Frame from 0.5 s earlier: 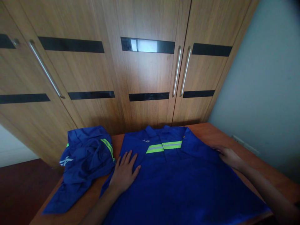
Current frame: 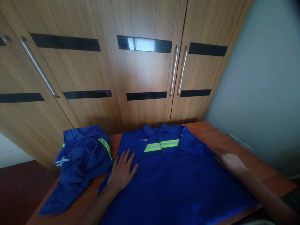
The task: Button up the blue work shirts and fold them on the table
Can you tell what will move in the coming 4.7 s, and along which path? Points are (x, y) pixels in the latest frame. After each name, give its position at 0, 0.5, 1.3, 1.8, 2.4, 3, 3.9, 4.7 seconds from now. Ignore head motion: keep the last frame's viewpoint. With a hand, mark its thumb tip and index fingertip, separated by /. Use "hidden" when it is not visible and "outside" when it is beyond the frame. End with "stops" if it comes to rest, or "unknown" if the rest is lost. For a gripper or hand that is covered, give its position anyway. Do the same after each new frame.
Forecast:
blue work shirt with reflective stripe: (169, 176) (168, 176) (168, 177) (168, 176) (169, 177) (167, 175) (164, 167) (166, 165)
right hand: (216, 156)/(209, 151) (213, 159)/(205, 155) (187, 149)/(184, 150) (188, 140)/(183, 138) (192, 148)/(191, 141) (180, 142)/(180, 135) (179, 125)/(179, 125) (191, 122)/(189, 120)

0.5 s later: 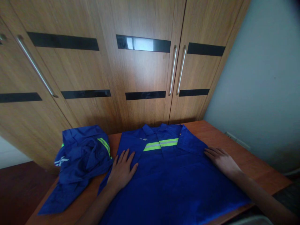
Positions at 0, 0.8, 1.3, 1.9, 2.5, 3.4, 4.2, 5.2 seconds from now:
blue work shirt with reflective stripe: (167, 175) (168, 175) (168, 175) (169, 176) (167, 174) (164, 166) (166, 164) (171, 185)
right hand: (212, 157)/(204, 153) (186, 148)/(183, 149) (187, 139)/(182, 137) (192, 147)/(190, 140) (180, 141)/(179, 134) (179, 125)/(179, 125) (190, 121)/(188, 120) (217, 180)/(206, 175)

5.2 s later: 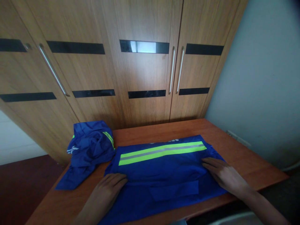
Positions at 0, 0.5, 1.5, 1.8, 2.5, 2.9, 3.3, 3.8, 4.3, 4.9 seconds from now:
left hand: (119, 186)/(128, 182) (138, 184)/(144, 183) (163, 190)/(170, 177) (175, 196)/(173, 172) (172, 166)/(167, 150) (159, 166)/(157, 152) (141, 166)/(139, 153) (174, 168)/(169, 152) (174, 169)/(169, 155) (177, 183)/(171, 160)
right hand: (211, 172)/(200, 167) (202, 175)/(192, 173) (187, 176)/(179, 164) (176, 184)/(170, 169) (169, 158)/(166, 147) (188, 153)/(189, 143) (203, 149)/(208, 144) (210, 146)/(205, 155) (209, 149)/(203, 148) (207, 135)/(201, 133)

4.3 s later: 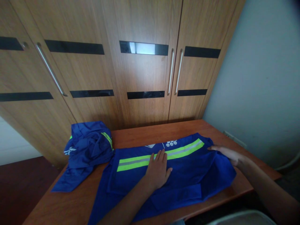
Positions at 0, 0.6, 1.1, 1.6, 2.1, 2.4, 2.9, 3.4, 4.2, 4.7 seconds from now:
blue work shirt with reflective stripe: (166, 174) (170, 172) (157, 172) (151, 177) (148, 174) (146, 176) (148, 178) (148, 177) (144, 175) (144, 172)
left hand: (173, 169)/(168, 155) (176, 183)/(171, 160) (184, 181)/(186, 168) outside/(186, 210) (186, 219)/(189, 207) (178, 219)/(175, 208) (132, 206)/(138, 189) (133, 174)/(136, 170) (125, 175)/(127, 168) (126, 170)/(127, 161)
right hand: (208, 149)/(202, 148) (205, 136)/(199, 133) (163, 136)/(165, 134) (136, 167)/(136, 154) (125, 167)/(128, 157) (123, 176)/(123, 182) (167, 187)/(164, 172) (166, 186)/(164, 170) (165, 207)/(162, 181) (184, 194)/(173, 173)

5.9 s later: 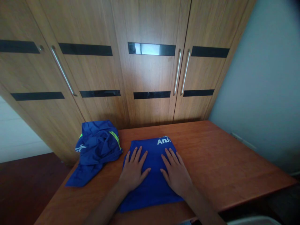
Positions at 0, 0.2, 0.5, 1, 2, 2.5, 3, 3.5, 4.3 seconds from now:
blue work shirt with reflective stripe: (153, 171) (153, 170) (153, 172) (152, 172) (155, 170) (174, 151) (189, 137) (189, 135) (188, 138)
right hand: (162, 168)/(162, 155) (162, 169)/(162, 156) (158, 161)/(161, 150) (158, 152)/(162, 142) (158, 187)/(160, 169) (180, 162)/(177, 152) (197, 146)/(195, 140) (198, 145)/(196, 139) (174, 152)/(173, 145)

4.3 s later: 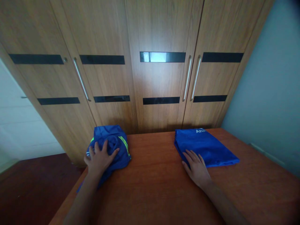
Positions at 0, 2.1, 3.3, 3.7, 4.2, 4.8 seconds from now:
blue work shirt with reflective stripe: (108, 151) (156, 166) (149, 160) (143, 159) (142, 163) (136, 164)
left hand: (117, 147)/(107, 140) (161, 184)/(161, 163) (100, 149)/(97, 148) (124, 148)/(119, 139) (134, 162)/(137, 145) (118, 154)/(121, 156)
right hand: (185, 162)/(184, 154) (176, 159)/(172, 156) (187, 150)/(188, 142) (174, 141)/(164, 131) (163, 154)/(156, 144) (165, 158)/(164, 145)

